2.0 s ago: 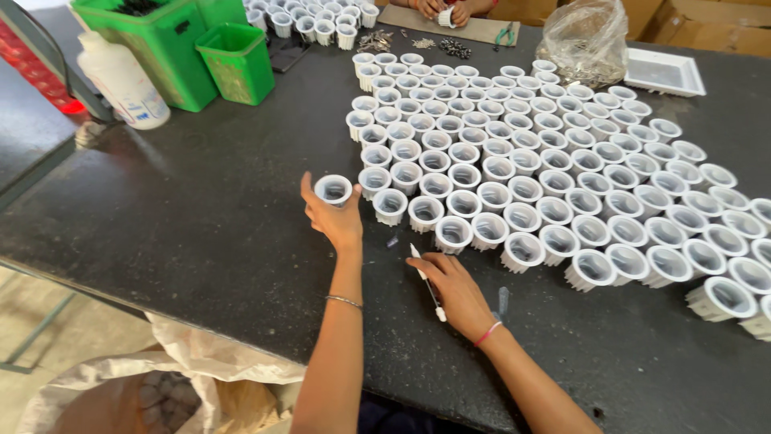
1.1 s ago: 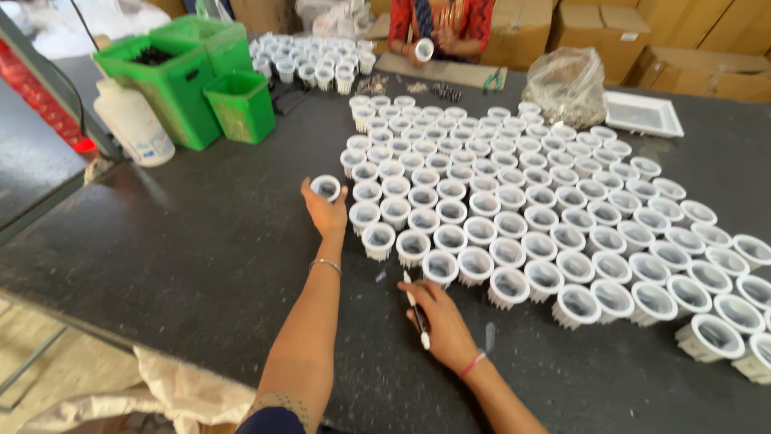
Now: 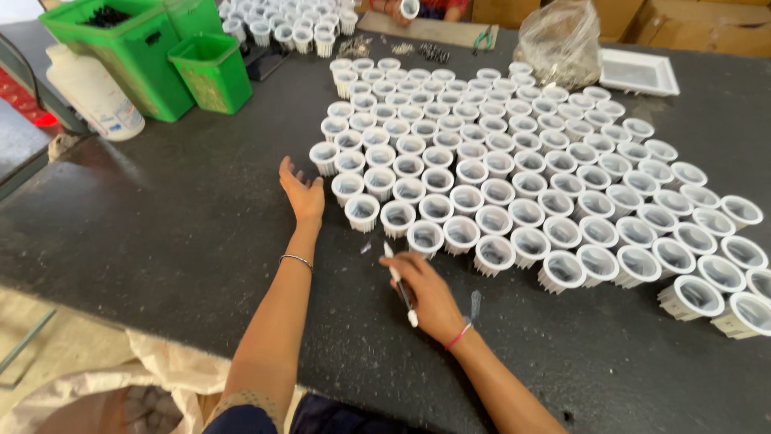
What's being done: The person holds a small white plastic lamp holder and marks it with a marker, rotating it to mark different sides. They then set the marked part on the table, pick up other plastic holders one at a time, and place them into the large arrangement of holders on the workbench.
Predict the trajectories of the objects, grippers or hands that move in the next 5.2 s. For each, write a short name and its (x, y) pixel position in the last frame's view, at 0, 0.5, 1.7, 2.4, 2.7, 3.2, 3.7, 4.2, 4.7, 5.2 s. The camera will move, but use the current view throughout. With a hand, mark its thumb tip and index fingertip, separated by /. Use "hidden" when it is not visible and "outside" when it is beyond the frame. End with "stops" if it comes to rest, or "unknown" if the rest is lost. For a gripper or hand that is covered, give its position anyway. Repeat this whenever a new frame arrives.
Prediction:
white and black marker pen: (401, 286) (442, 262) (426, 328) (422, 336) (422, 327) stops
left hand: (320, 174)/(285, 146) (371, 250)/(360, 243) (309, 193)/(300, 183) (324, 202)/(318, 194) (327, 200)/(323, 192) (334, 196)/(329, 189) (333, 194)/(328, 186) (317, 202)/(313, 194) (308, 202)/(307, 192) (303, 194)/(300, 181)
right hand: (395, 282)/(385, 259) (433, 250)/(434, 229) (423, 334)/(400, 313) (429, 337)/(401, 321) (439, 322)/(412, 305) (427, 295)/(452, 234) (437, 232)/(452, 197) (579, 256)/(587, 228) (761, 322)/outside (687, 302)/(690, 302)

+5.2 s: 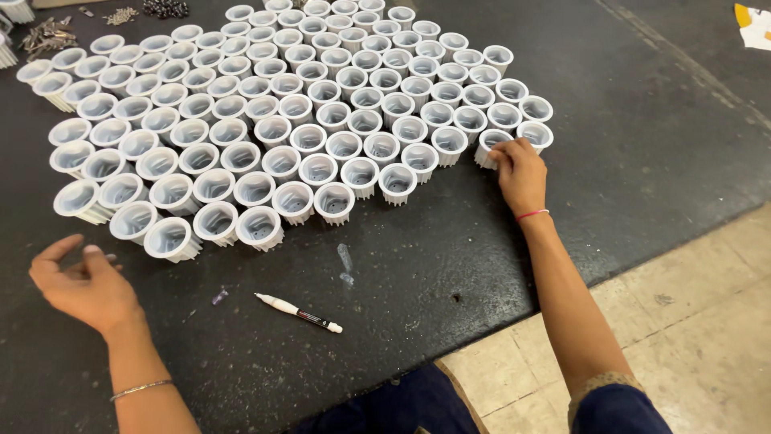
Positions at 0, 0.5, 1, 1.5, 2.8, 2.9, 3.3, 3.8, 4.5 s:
white plastic lamp holder: (493, 147) (489, 162) (460, 177) (279, 212) (260, 226) (260, 226) (267, 227) (283, 234) (319, 199)
left hand: (94, 257)/(77, 246) (98, 253)/(81, 243) (160, 227)/(142, 219) (298, 241)/(266, 193) (235, 227)/(262, 199) (243, 230)/(261, 197) (260, 232)/(262, 199) (257, 223)/(278, 198) (114, 227)/(119, 221)
right hand: (496, 150)/(498, 149) (514, 145)/(500, 153) (483, 156)/(473, 168) (315, 208)/(312, 205) (314, 227)/(306, 215) (313, 227)/(305, 215) (313, 228)/(302, 206) (313, 227)/(303, 220) (343, 193)/(340, 185)

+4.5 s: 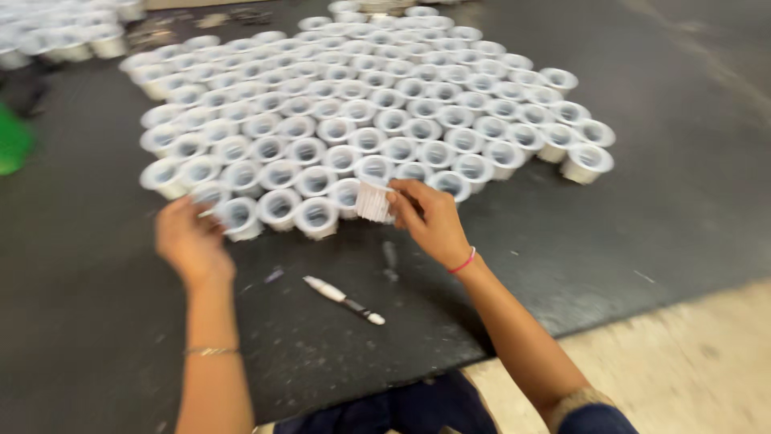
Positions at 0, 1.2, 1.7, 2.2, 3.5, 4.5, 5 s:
white plastic lamp holder: (375, 199) (542, 175) stops
white plastic lamp holder: (587, 163) (575, 135) (387, 194) (329, 212) (335, 215) (313, 220) (315, 222)
right hand: (395, 196)/(393, 189) (562, 149)/(570, 141) (342, 197)/(338, 178) (340, 223)/(341, 203) (364, 230)/(361, 209) (372, 216)/(363, 207) (367, 218)/(357, 205)

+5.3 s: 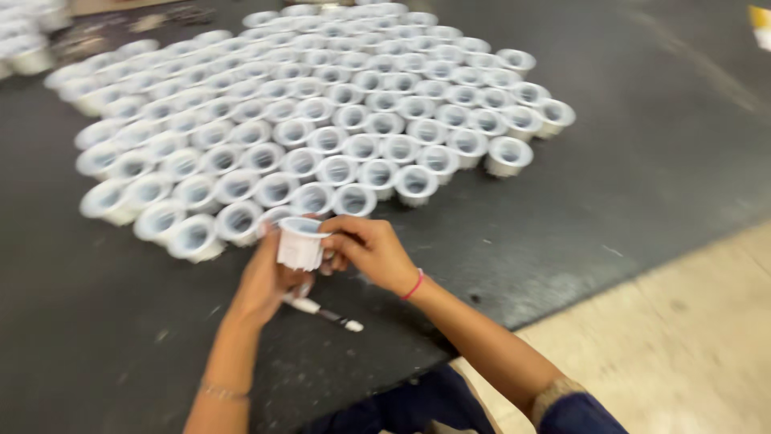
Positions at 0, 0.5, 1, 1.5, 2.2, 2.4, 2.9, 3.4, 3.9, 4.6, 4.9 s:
white plastic lamp holder: (301, 242) (559, 147) (540, 149) stops
white plastic lamp holder: (552, 116) (552, 116) (548, 118) (552, 91) (289, 217) (300, 222) (310, 236) (277, 222) (302, 240) (280, 218) (256, 213)
left hand: (263, 225)/(311, 227) (187, 219)/(232, 209) (157, 227)/(199, 224) (171, 224)/(208, 217) (299, 237)/(285, 194) (305, 243)/(292, 200) (301, 252)/(309, 213) (273, 245)/(268, 203) (286, 259)/(301, 217) (286, 239)/(266, 198) (253, 223)/(245, 197)
right hand: (335, 237)/(325, 229) (559, 158)/(561, 153) (564, 138)/(561, 129) (554, 116)/(553, 105) (319, 237)/(309, 208) (316, 245)/(307, 190) (321, 270)/(290, 239) (336, 264)/(317, 257) (341, 242)/(308, 218) (326, 266)/(289, 239) (366, 190)/(319, 199)

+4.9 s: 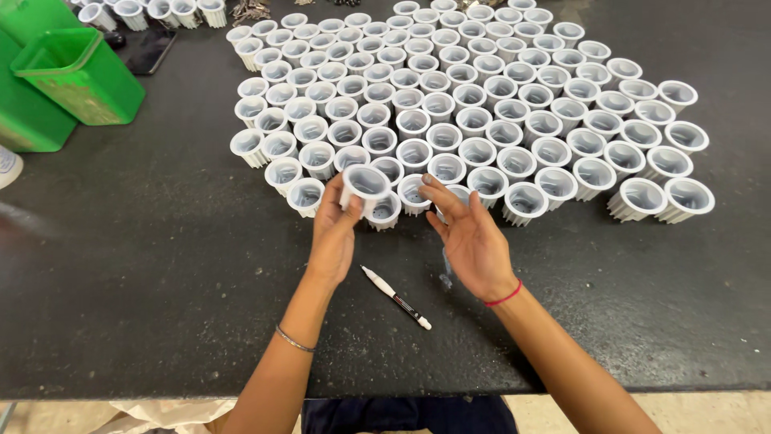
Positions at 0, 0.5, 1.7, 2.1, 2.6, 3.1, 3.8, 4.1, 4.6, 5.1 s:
white plastic lamp holder: (364, 189) (374, 202) (398, 208) (408, 205) (375, 197) (363, 197) (392, 209) (410, 222) (551, 155) (719, 179)
left hand: (359, 197)/(357, 171) (349, 190)/(377, 175) (370, 200)/(392, 188) (384, 210)/(388, 187) (355, 196)/(388, 186) (345, 191)/(378, 179) (380, 209)/(388, 189) (408, 231)/(407, 203) (315, 187)/(321, 178) (293, 184)/(295, 181)
right hand: (474, 195)/(425, 191) (453, 206)/(432, 192) (430, 219)/(416, 200) (418, 230)/(432, 193) (421, 232)/(424, 207) (421, 232)/(419, 211) (423, 230)/(427, 198) (417, 238)/(425, 191) (541, 169)/(573, 138) (694, 171)/(745, 168)

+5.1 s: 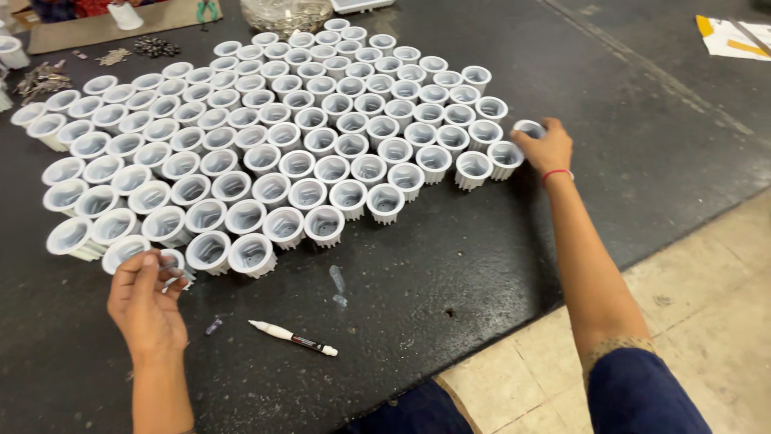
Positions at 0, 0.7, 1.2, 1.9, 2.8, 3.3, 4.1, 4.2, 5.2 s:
white plastic lamp holder: (452, 140) (450, 138) (382, 136) (259, 246) (250, 249) (251, 263) (194, 262) (191, 262) (308, 177)
left hand: (149, 261)/(151, 258) (148, 262)/(148, 258) (212, 254)/(217, 244) (264, 258)/(282, 241) (254, 253)/(268, 234) (251, 252)/(284, 245) (183, 246)/(243, 232) (186, 247)/(242, 233) (237, 262)/(225, 231)
right hand: (516, 131)/(547, 119) (455, 155)/(453, 146) (421, 139)/(422, 129) (314, 235)/(304, 222) (306, 238)/(294, 220) (302, 246)/(290, 230) (307, 239)/(296, 234) (307, 240)/(296, 235) (351, 196)/(341, 183)

